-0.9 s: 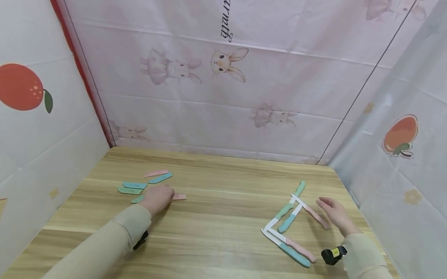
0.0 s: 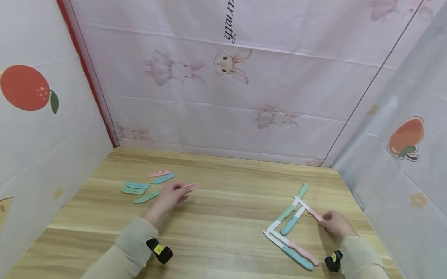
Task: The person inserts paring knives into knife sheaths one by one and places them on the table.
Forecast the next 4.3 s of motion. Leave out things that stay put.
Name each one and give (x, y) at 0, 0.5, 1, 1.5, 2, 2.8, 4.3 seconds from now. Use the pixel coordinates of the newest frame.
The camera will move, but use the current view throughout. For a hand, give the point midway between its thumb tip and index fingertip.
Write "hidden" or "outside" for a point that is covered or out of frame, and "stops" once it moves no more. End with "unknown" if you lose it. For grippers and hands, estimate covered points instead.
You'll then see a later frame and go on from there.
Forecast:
pink knife sheath: (188, 188) (202, 192) (205, 195) (214, 198) (218, 200) (219, 204) (219, 204)
pink-handled paring knife: (312, 212) (311, 211) (327, 201) (293, 193) (270, 199) (262, 203) (256, 206)
left hand: (186, 189) (200, 189) (204, 190) (211, 192) (214, 196) stops
right hand: (318, 219) (318, 222) (331, 198) (303, 189) (281, 196) (271, 199) (265, 202)

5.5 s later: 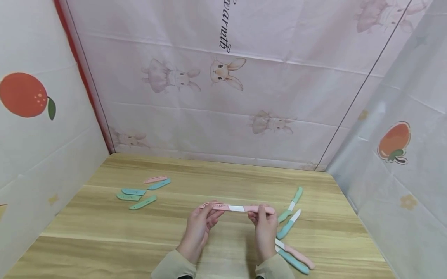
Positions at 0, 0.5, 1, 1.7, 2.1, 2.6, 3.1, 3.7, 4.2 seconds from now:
pink knife sheath: (215, 206) (215, 207) (215, 209) (216, 209) (216, 209) (217, 209) (218, 211) (217, 192) (214, 191)
pink-handled paring knife: (248, 208) (246, 210) (245, 211) (244, 211) (243, 211) (242, 211) (240, 212) (237, 193) (231, 192)
left hand: (211, 201) (211, 202) (212, 204) (213, 204) (214, 205) (214, 205) (216, 206) (210, 189) (207, 192)
right hand: (257, 206) (255, 207) (254, 208) (253, 208) (252, 209) (250, 209) (249, 209) (252, 192) (243, 195)

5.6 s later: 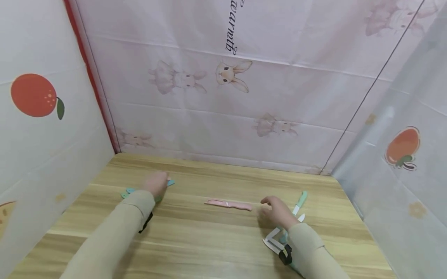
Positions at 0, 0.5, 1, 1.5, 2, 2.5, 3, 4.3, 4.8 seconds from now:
pink knife sheath: (168, 178) (168, 178) (160, 180) (162, 160) (181, 183) (207, 201) (213, 208) stops
pink-handled paring knife: (280, 246) (280, 246) (289, 250) (291, 253) (295, 253) (277, 218) (265, 211) (255, 209) (250, 211)
left hand: (164, 184) (149, 186) (149, 183) (159, 163) (178, 175) (203, 191) (210, 199) stops
right hand: (258, 206) (283, 223) (294, 254) (295, 256) (294, 255) (282, 215) (275, 204) (264, 205) (259, 206)

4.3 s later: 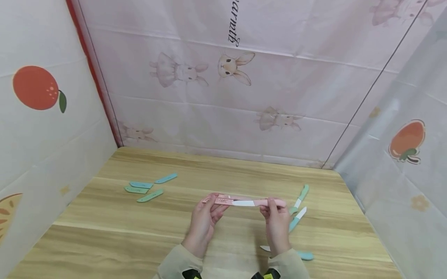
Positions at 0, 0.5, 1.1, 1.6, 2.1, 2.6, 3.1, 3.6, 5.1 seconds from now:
pink-handled paring knife: (258, 202) (253, 204) (252, 204) (251, 204) (249, 205) (247, 204) (247, 205) (248, 205) (244, 206)
right hand: (266, 199) (261, 200) (260, 201) (259, 201) (258, 201) (256, 200) (256, 201) (256, 202) (252, 203)

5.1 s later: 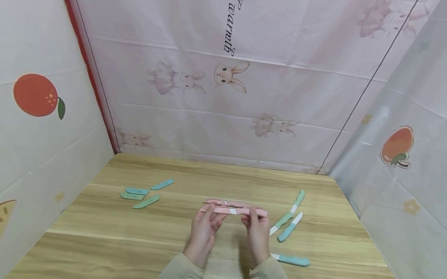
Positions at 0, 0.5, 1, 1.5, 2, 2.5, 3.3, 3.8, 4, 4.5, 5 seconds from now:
pink-handled paring knife: (240, 211) (240, 212) (240, 212) (242, 209) (242, 206) (234, 214) (231, 211) stops
left hand: (212, 202) (213, 203) (215, 204) (219, 202) (220, 207) (210, 210) (208, 206) (206, 204) (194, 197) (160, 187) (159, 188)
right hand: (248, 208) (248, 208) (249, 209) (249, 208) (250, 204) (241, 217) (238, 213) (241, 211) (242, 210) (266, 211) (294, 220)

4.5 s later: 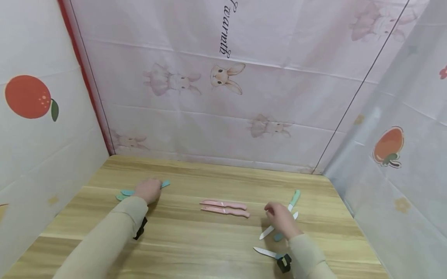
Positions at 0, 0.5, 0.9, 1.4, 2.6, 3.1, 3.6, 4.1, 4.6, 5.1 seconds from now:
blue knife sheath: (164, 184) (162, 183) (163, 182) (166, 178) (201, 205) (209, 211) stops
blue-handled paring knife: (277, 256) (277, 256) (277, 256) (277, 245) (257, 199) (251, 201) (244, 201) (241, 202) stops
left hand: (156, 189) (155, 189) (156, 186) (162, 182) (199, 202) (208, 209) stops
right hand: (262, 212) (289, 219) (281, 246) (280, 259) (265, 204) (264, 204) (258, 204) (254, 206) (251, 207) (248, 209)

